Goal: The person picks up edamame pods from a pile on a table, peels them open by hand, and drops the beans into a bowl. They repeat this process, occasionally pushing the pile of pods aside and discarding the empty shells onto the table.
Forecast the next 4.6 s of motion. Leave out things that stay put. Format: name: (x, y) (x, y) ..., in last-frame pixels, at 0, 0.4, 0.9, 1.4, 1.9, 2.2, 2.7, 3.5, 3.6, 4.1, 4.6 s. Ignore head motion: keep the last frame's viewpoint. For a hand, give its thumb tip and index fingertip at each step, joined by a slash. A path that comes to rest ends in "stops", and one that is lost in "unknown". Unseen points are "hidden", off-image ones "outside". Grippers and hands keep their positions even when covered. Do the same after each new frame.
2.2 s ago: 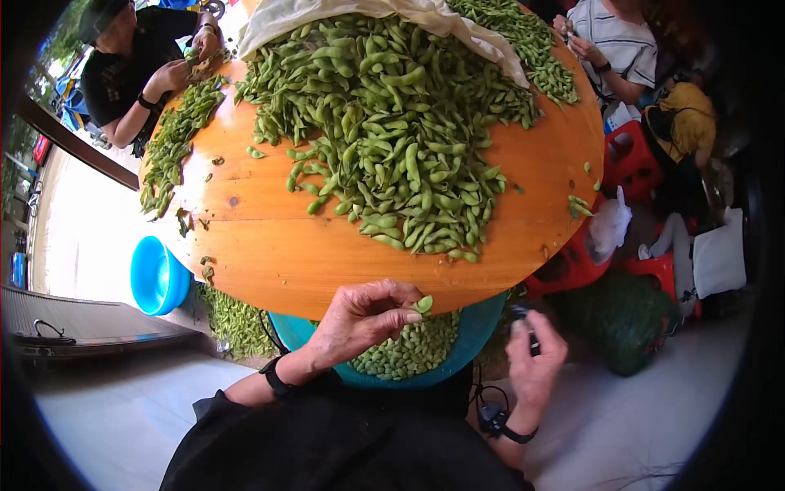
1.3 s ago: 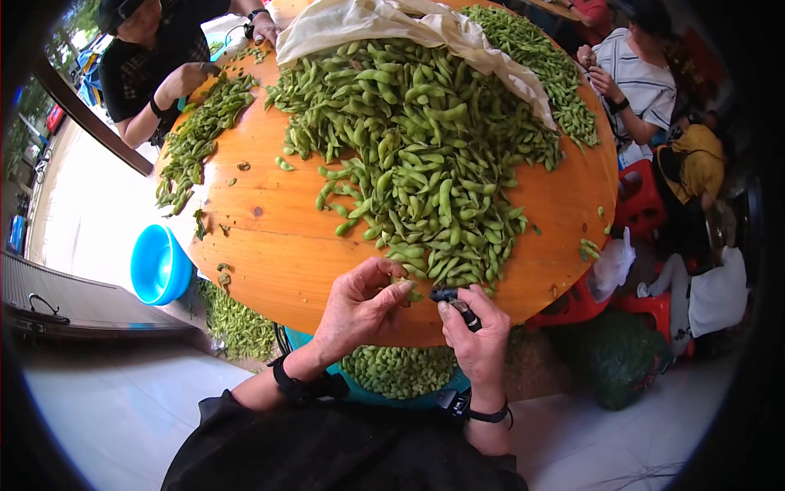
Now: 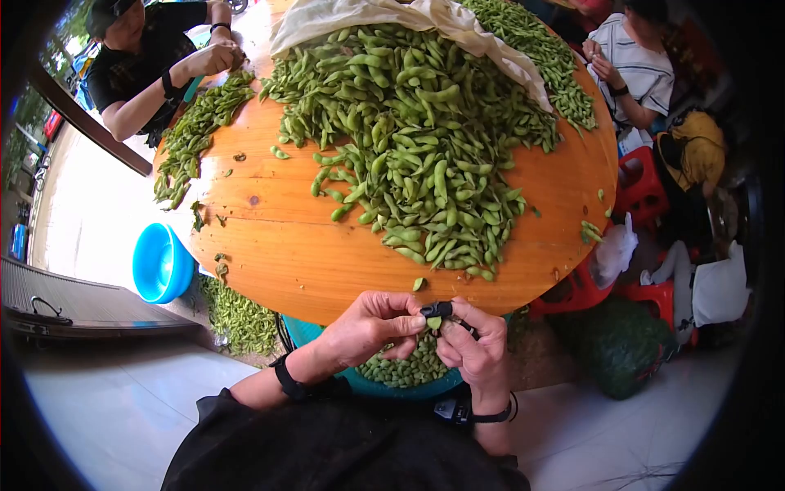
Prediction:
green edamame pod: (433, 322) (434, 326) (432, 313) (437, 324) (443, 321) (449, 317) (444, 315) (429, 307) (426, 309) (481, 304) hidden
left hand: (422, 322)/(421, 327) (433, 324)/(421, 326) (423, 311)/(435, 321) (426, 311)/(435, 331) (434, 331)/(427, 330) (432, 328)/(433, 334) (435, 327)/(431, 336) (428, 316)/(433, 327) (427, 320)/(432, 325) (399, 283)/(445, 302) (417, 306)/(417, 292)
right hand: (445, 330)/(434, 319) (441, 330)/(444, 317) (443, 326)/(447, 314) (461, 318)/(449, 307) (447, 320)/(449, 304) (452, 318)/(452, 301) (449, 316)/(447, 302) (441, 307)/(437, 296) (435, 312)/(439, 303) (491, 304)/(492, 288) (580, 343)/(590, 337)

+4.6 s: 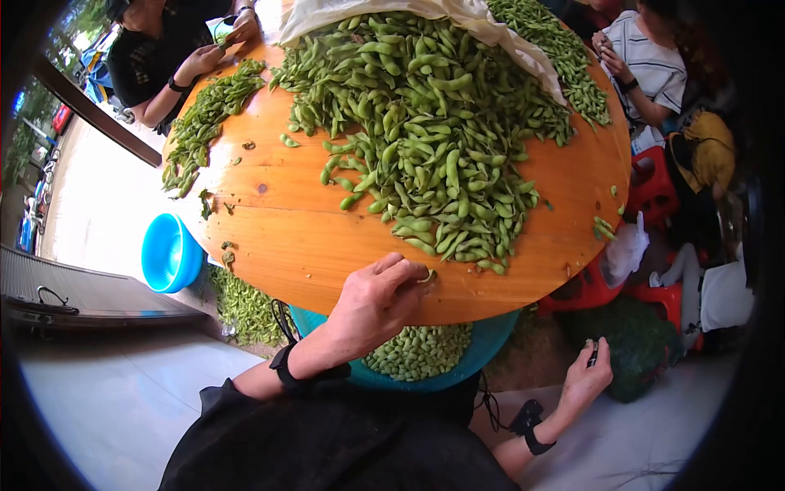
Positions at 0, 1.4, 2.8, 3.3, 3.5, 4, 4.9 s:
short green edamame pod: (426, 276) (448, 308) (444, 314) (457, 322) (530, 353) hidden hidden
left hand: (426, 298)/(427, 283) (429, 312)/(436, 306) (433, 328)/(444, 304) (427, 334)/(453, 309) (420, 332)/(443, 306) (402, 258)/(424, 241) (427, 297)/(430, 307)
right hand: (590, 342)/(599, 337) (457, 320)/(445, 301) (450, 326)/(452, 311) (469, 331)/(471, 315) (539, 364)/(538, 342) (506, 323)/(506, 308) (460, 307)/(447, 294)

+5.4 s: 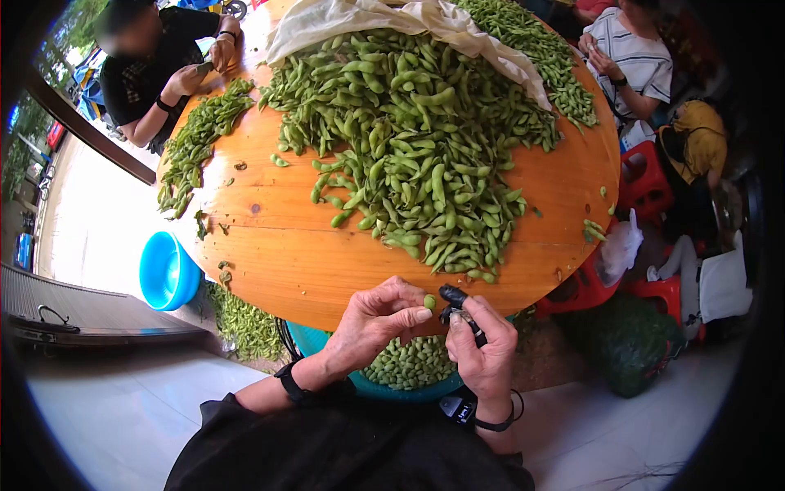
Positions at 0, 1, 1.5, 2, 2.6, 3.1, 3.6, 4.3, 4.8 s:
green edamame pod: (429, 302) (438, 319) (439, 322) (438, 309) (433, 310) (428, 302) (432, 310) (431, 306) (484, 328)
left hand: (424, 309)/(426, 303) (434, 331)/(441, 294) (431, 328)/(442, 300) (428, 319)/(432, 288) (426, 316)/(426, 307) (424, 305)/(423, 305) (420, 309)/(419, 309) (423, 308)/(425, 326) (417, 364)/(445, 352)
right hand: (455, 318)/(449, 298) (444, 329)/(436, 320) (448, 334)/(438, 324) (450, 327)/(449, 310) (451, 320)/(440, 304) (435, 317)/(429, 300) (439, 317)/(431, 304) (437, 319)/(439, 303) (497, 334)/(495, 324)

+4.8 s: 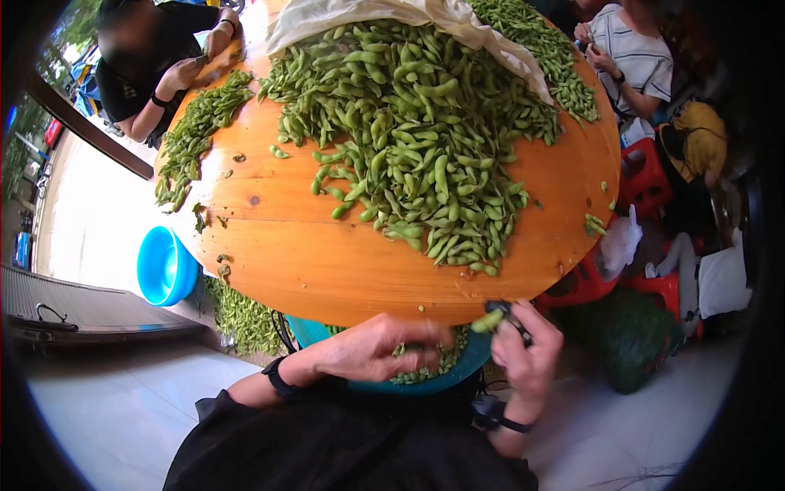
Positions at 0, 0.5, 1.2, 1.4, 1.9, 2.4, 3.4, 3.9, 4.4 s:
green edamame pod: hidden hidden (431, 284) (430, 282) (427, 295) (435, 286) (436, 293) (428, 294) (434, 300)
left hand: (420, 359)/(449, 346) (393, 246)/(412, 229) (424, 287)/(426, 285) (420, 281)/(418, 277) (421, 290)/(422, 301) (422, 281)/(420, 283) (425, 290)/(417, 283) (417, 285)/(418, 287) (420, 290)/(418, 279)
right hand: (500, 327)/(499, 318) (531, 326)/(531, 312) (443, 296)/(441, 282) (438, 297)/(436, 286) (440, 299)/(433, 289) (437, 304)/(436, 287) (437, 297)/(440, 278) (426, 304)/(432, 271) (426, 307)/(436, 268)

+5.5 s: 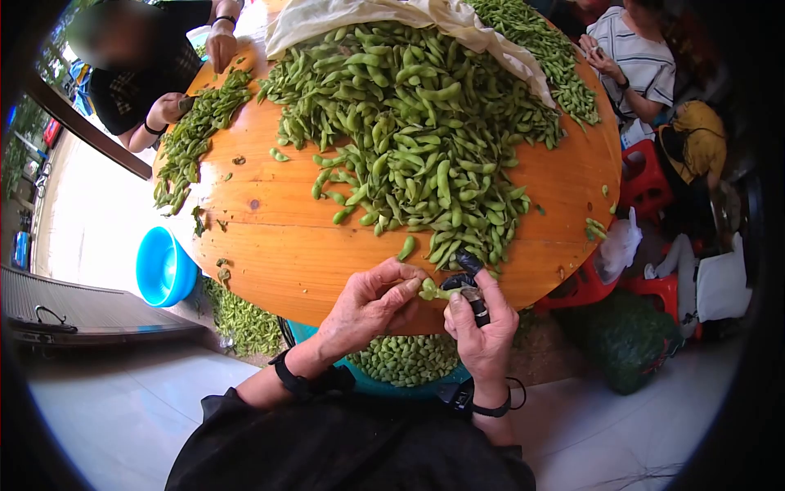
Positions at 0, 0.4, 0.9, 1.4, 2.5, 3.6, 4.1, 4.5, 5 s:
green edamame pod: (435, 291) (460, 314) (447, 313) (445, 323) (417, 329) hidden hidden hidden hidden
green edamame pod: hidden hidden hidden hidden hidden (400, 326) (400, 326) (401, 324) (421, 324)
left hand: (413, 282)/(418, 286) (433, 352)/(436, 323) (437, 319)/(440, 320) (432, 320)/(429, 327) (412, 328)/(415, 331) (300, 368)/(297, 352) (360, 350)/(361, 337) (405, 337)/(396, 322) (421, 346)/(424, 338)
right hand: (452, 298)/(462, 265) (477, 317)/(488, 276) (469, 322)/(456, 301) (457, 330)/(448, 315) (439, 336)/(437, 323) (430, 328)/(431, 310) (436, 329)/(437, 313) (549, 345)/(572, 326) (502, 351)/(503, 341)

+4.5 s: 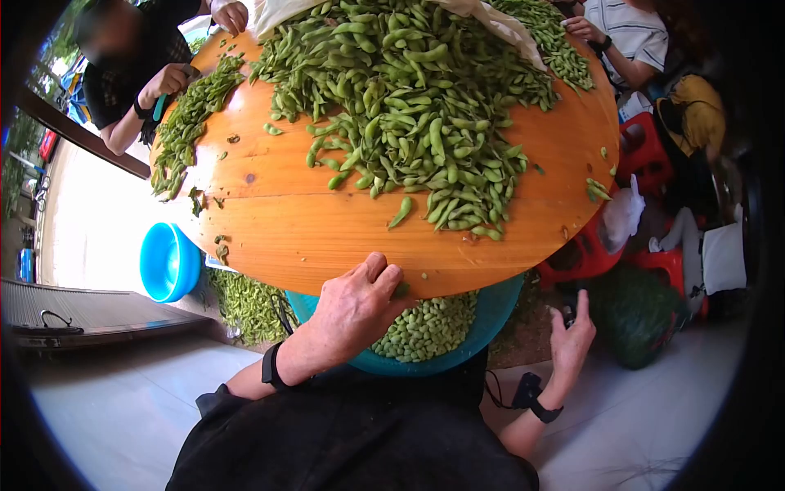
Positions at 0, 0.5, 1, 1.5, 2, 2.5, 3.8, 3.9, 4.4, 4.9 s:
green edamame pod: (402, 290) (423, 289) (445, 288) (447, 301) (436, 316) (427, 329) (439, 327) (440, 328) (440, 333) (489, 332)
left hand: (407, 301)/(397, 284) (423, 308)/(426, 299) (443, 291)/(435, 292) (438, 291)/(429, 310) (402, 341)/(395, 339) (424, 329)/(417, 341) (432, 331)/(422, 340) (428, 329)/(423, 336) (428, 338)/(432, 344) (410, 348)/(413, 329)
right hand: (558, 311)/(580, 290) (509, 313)/(509, 303) (455, 304)/(447, 292) (453, 307)/(447, 295) (486, 320)/(488, 309) (433, 338)/(435, 324) (448, 328)/(450, 321) (447, 333)/(452, 322) (453, 338)/(459, 327) (498, 334)/(501, 323)

